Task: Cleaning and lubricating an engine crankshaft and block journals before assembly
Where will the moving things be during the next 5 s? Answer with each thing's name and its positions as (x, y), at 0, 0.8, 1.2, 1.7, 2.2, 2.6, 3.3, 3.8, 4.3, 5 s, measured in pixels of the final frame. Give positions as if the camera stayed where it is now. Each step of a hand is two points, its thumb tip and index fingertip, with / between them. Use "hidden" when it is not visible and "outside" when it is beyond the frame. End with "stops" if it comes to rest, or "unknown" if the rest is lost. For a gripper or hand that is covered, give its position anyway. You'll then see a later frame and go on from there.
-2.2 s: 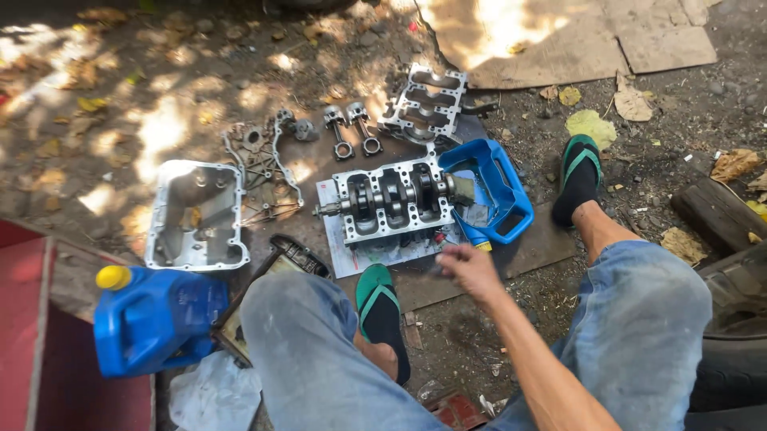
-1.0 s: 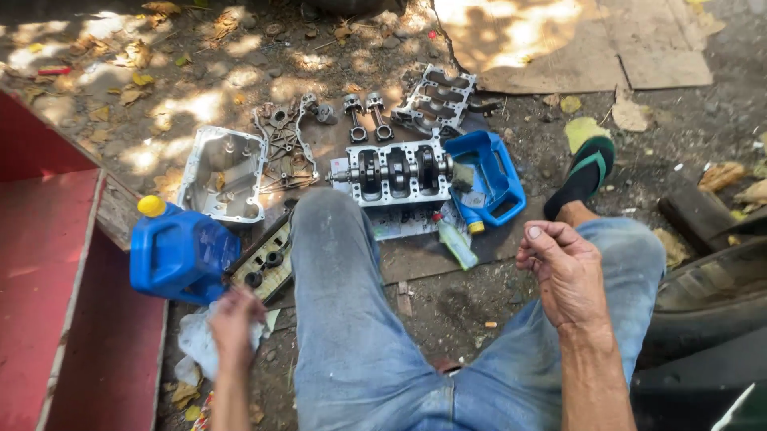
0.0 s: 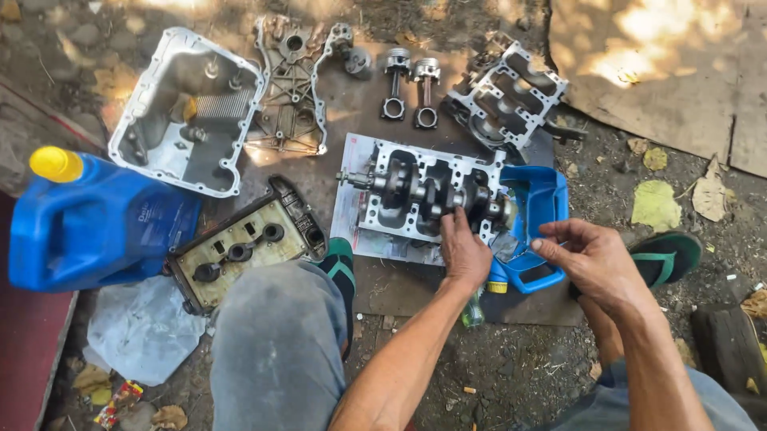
clear plastic bottle with red cap: (472, 306) (472, 306) (472, 306) (472, 306) (471, 280) (477, 216) (417, 175) (378, 164) (373, 161) (382, 167)
small grey-green rag: (521, 235) (521, 235) (521, 235) (521, 235) hidden hidden (500, 207) hidden hidden hidden
steel crankshaft: (428, 193) (418, 184) (453, 169) stops
left hand: (474, 235)/(463, 203) (487, 236)/(464, 189) (467, 244)/(459, 203) (441, 103)/(452, 63) (409, 129)/(418, 113) (437, 184)/(461, 170) (382, 196)/(401, 167) (408, 167)/(410, 175) (407, 166)/(410, 173) (414, 163)/(422, 173)
right hand: (538, 248)/(542, 235) (509, 261)/(513, 240) (559, 265)/(570, 245) (493, 256)/(504, 250) (463, 295)/(484, 279) (460, 208)/(490, 207) (499, 207)/(497, 204) (450, 195)/(449, 190) (450, 195)/(454, 190) (451, 198)/(452, 200)

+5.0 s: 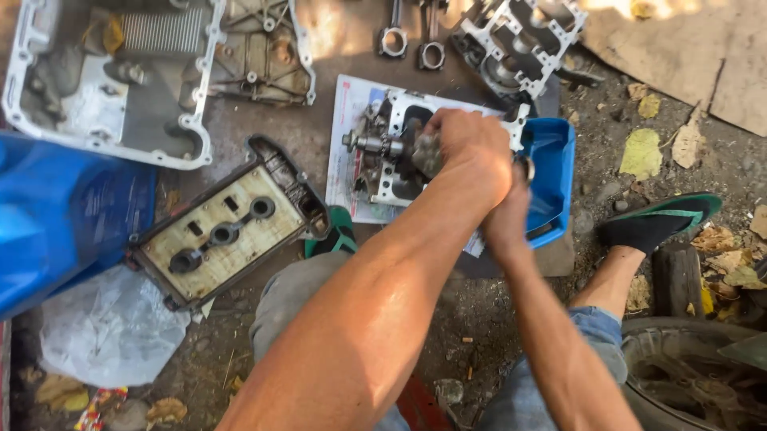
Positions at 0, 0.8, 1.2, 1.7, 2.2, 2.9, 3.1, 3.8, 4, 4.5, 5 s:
clear plastic bottle with red cap: (430, 152) (553, 173) (625, 146) (625, 151) (553, 141) (538, 152) (524, 145) (452, 126) (420, 127) (396, 138) (444, 179)
small grey-green rag: hidden (496, 182) (494, 219) (495, 211) (544, 244) (507, 164) (499, 159) (450, 115) (441, 90) (449, 151) (457, 210)
left hand: (473, 146)/(476, 154) (456, 168)/(473, 150) (492, 166)/(528, 89) (518, 140)/(524, 83) (473, 155)/(479, 98) (452, 157)/(483, 114) (447, 149)/(465, 124) (393, 121)/(393, 123) (375, 110)/(369, 117) (358, 129)/(358, 127) (395, 185)/(400, 149)
right hand: (493, 173)/(494, 176) (484, 194)/(482, 188) (487, 221)/(480, 213) (483, 217)/(474, 208) (535, 246)/(540, 235) (511, 181)/(512, 166) (490, 176)/(497, 162) (466, 121)/(451, 110) (448, 109)/(434, 94) (422, 157)/(418, 159) (454, 220)/(444, 220)

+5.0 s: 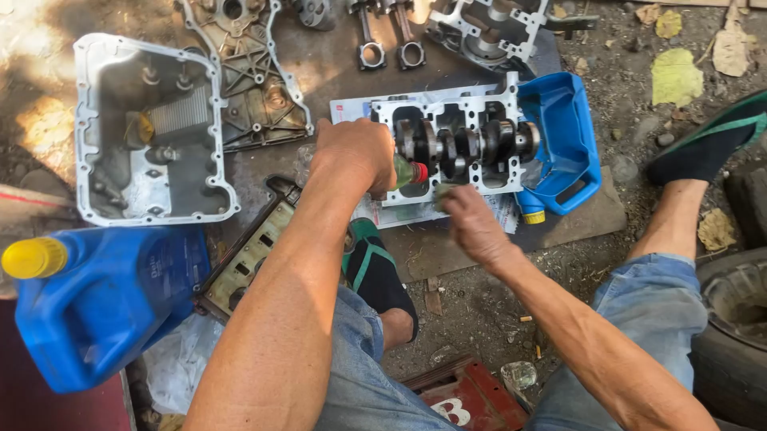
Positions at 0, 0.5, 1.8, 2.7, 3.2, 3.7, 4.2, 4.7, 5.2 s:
clear plastic bottle with red cap: (395, 172) (366, 166) (439, 141) (466, 131) (474, 127) (474, 131) (470, 134) stops
small grey-green rag: (445, 198) (477, 187) (535, 149) (519, 197) (518, 167) (517, 135) (513, 133) hidden hidden
steel crankshaft: (446, 144) (446, 144) (446, 144) (446, 144) (481, 154) (476, 158) stops
left hand: (373, 192)/(370, 159) (413, 178)/(410, 176) (496, 139)/(485, 145) (456, 155)/(461, 102) (458, 157)/(462, 107) (455, 157)/(460, 106) (451, 158)/(455, 114) (442, 161)/(453, 113) (447, 160)/(453, 126)
right hand: (448, 208)/(440, 211) (476, 197)/(473, 188) (527, 167)/(515, 163) (515, 203)/(521, 207) (487, 145)/(510, 141) (485, 148)/(517, 140) (488, 151)/(510, 136) (492, 145)/(499, 140) (488, 175)/(494, 145)

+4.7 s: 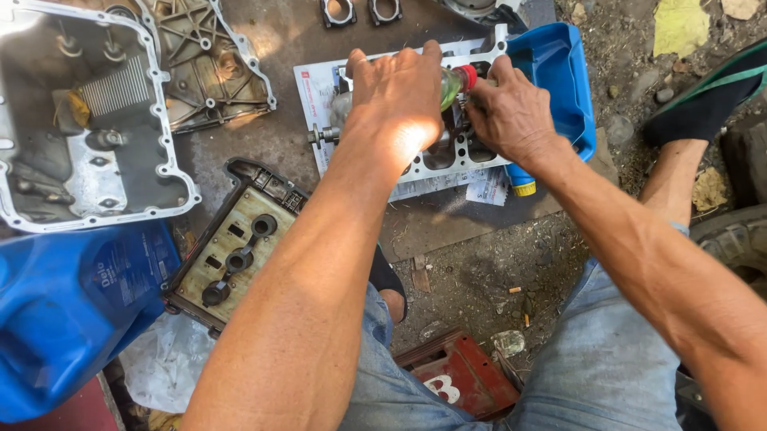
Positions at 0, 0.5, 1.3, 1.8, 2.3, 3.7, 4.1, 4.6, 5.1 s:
clear plastic bottle with red cap: (443, 87) (444, 89) (437, 98) (319, 96) (389, 78) (450, 103) (435, 109) (335, 112) (251, 119)
small grey-green rag: hidden hidden hidden hidden hidden (480, 95) (482, 146) (360, 77) (386, 41)
steel crankshaft: (446, 120) (449, 120) (443, 125) (426, 114) (435, 109) stops
left hand: (413, 122)/(424, 62) (420, 121)/(424, 78) (407, 122)/(412, 83) (388, 91)/(368, 102) (361, 98)/(362, 107) (418, 127)/(417, 127) (405, 120)/(407, 133) (310, 115)/(299, 122) (321, 109)/(300, 105)
right hand: (472, 98)/(480, 92) (469, 134)/(475, 97) (467, 131)/(471, 94) (434, 88)/(444, 73) (415, 72)/(415, 82) (482, 102)/(483, 94) (483, 167)/(484, 154) (369, 83)/(353, 63) (392, 49)/(384, 41)

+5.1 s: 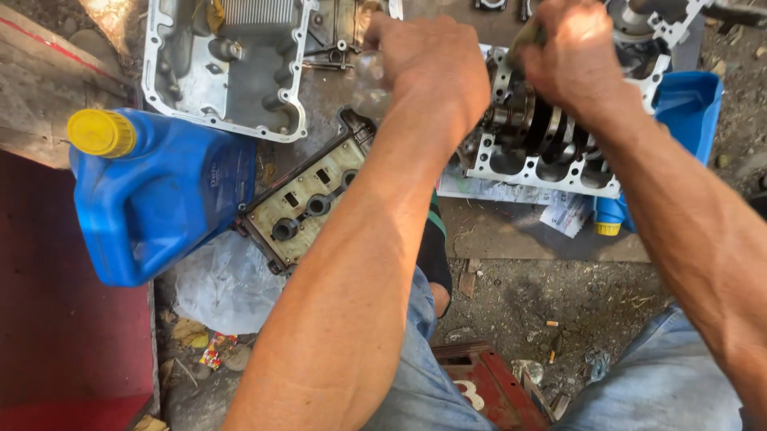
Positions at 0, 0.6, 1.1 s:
clear plastic bottle with red cap: (378, 81) (542, 60) (582, 36)
small grey-green rag: (525, 43) (590, 92) (650, 77)
left hand: (448, 92)/(429, 81) (504, 98)/(541, 29) (525, 80)/(556, 53)
right hand: (528, 53)/(523, 43) (605, 86)/(617, 90) (648, 96)/(655, 97)

